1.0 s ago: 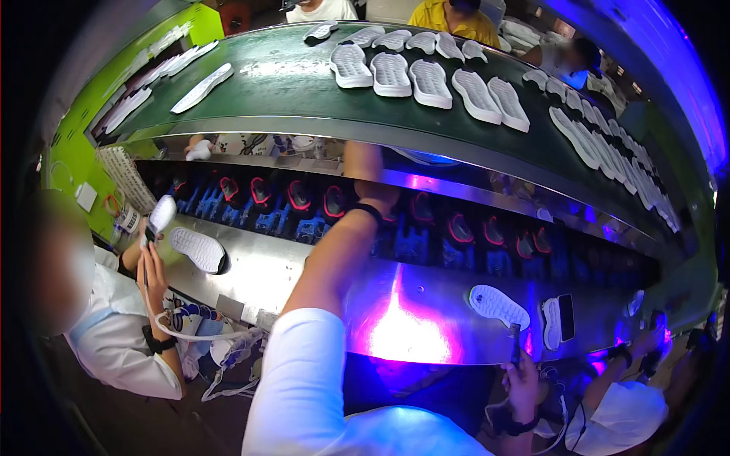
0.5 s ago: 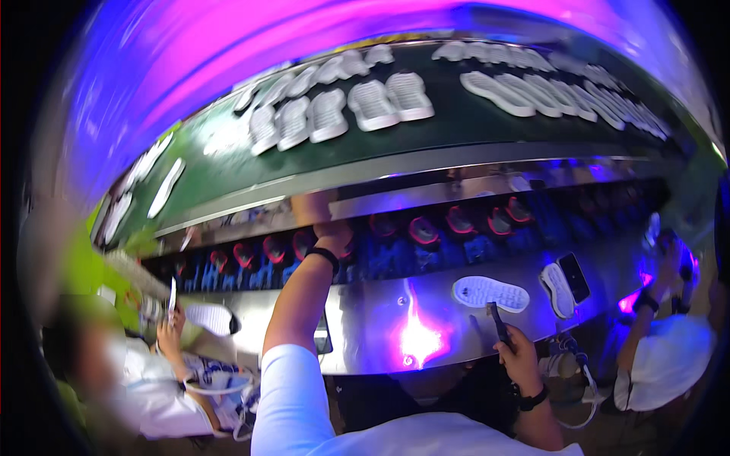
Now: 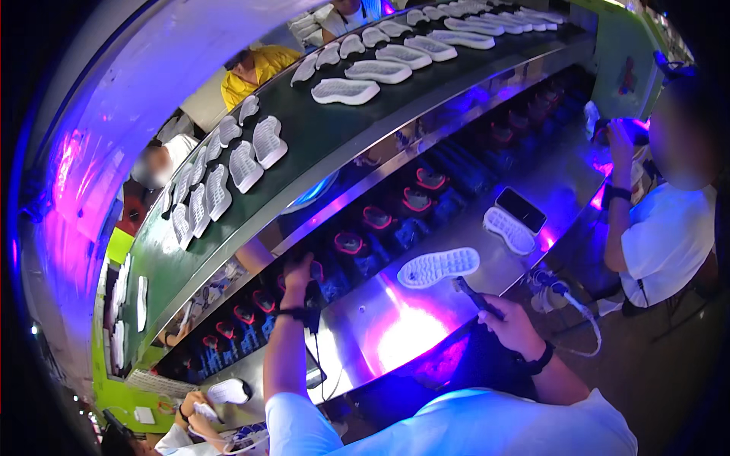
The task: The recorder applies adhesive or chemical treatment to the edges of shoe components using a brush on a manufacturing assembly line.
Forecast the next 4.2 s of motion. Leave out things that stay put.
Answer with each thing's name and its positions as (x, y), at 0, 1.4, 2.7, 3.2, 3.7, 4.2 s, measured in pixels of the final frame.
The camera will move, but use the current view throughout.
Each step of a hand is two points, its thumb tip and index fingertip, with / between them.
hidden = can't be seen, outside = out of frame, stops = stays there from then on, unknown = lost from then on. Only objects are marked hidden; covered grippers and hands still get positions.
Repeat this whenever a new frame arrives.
black-handled glue brush: (478, 300) (466, 334) (463, 335) (466, 313) (451, 334) (452, 330)
black shoe upper with pink trim: (311, 275) (417, 352) (414, 356) (426, 351) (415, 360) (417, 350)
left hand: (311, 257)/(306, 258) (412, 363)/(423, 348) (409, 379)/(409, 344) (431, 377)/(427, 341) (417, 381)/(419, 357) (412, 360)/(414, 348)
right hand: (480, 317)/(477, 300) (477, 350)/(463, 333) (481, 345)/(462, 329) (472, 326)/(462, 310) (458, 347)/(447, 333) (457, 344)/(447, 327)

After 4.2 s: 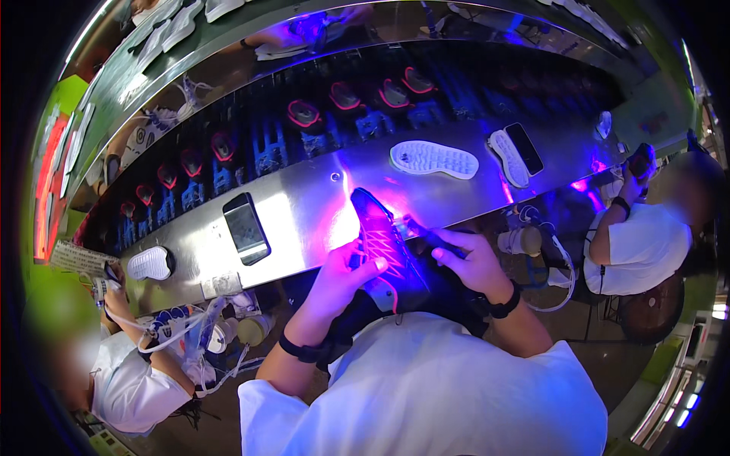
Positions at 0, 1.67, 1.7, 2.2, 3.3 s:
black-handled glue brush: (432, 237) (448, 235) (447, 234) (436, 229) (452, 190)
black shoe upper with pink trim: (386, 251) (385, 251) (385, 251) (380, 244) (228, 152)
left hand: (381, 262)/(382, 247) (361, 243)/(405, 259) (363, 243)/(408, 261) (348, 233)/(390, 236) (286, 108)/(274, 113)
right hand: (435, 256)/(426, 232) (456, 249)/(448, 224) (456, 248)/(448, 224) (441, 247)/(435, 221) (454, 210)/(451, 191)

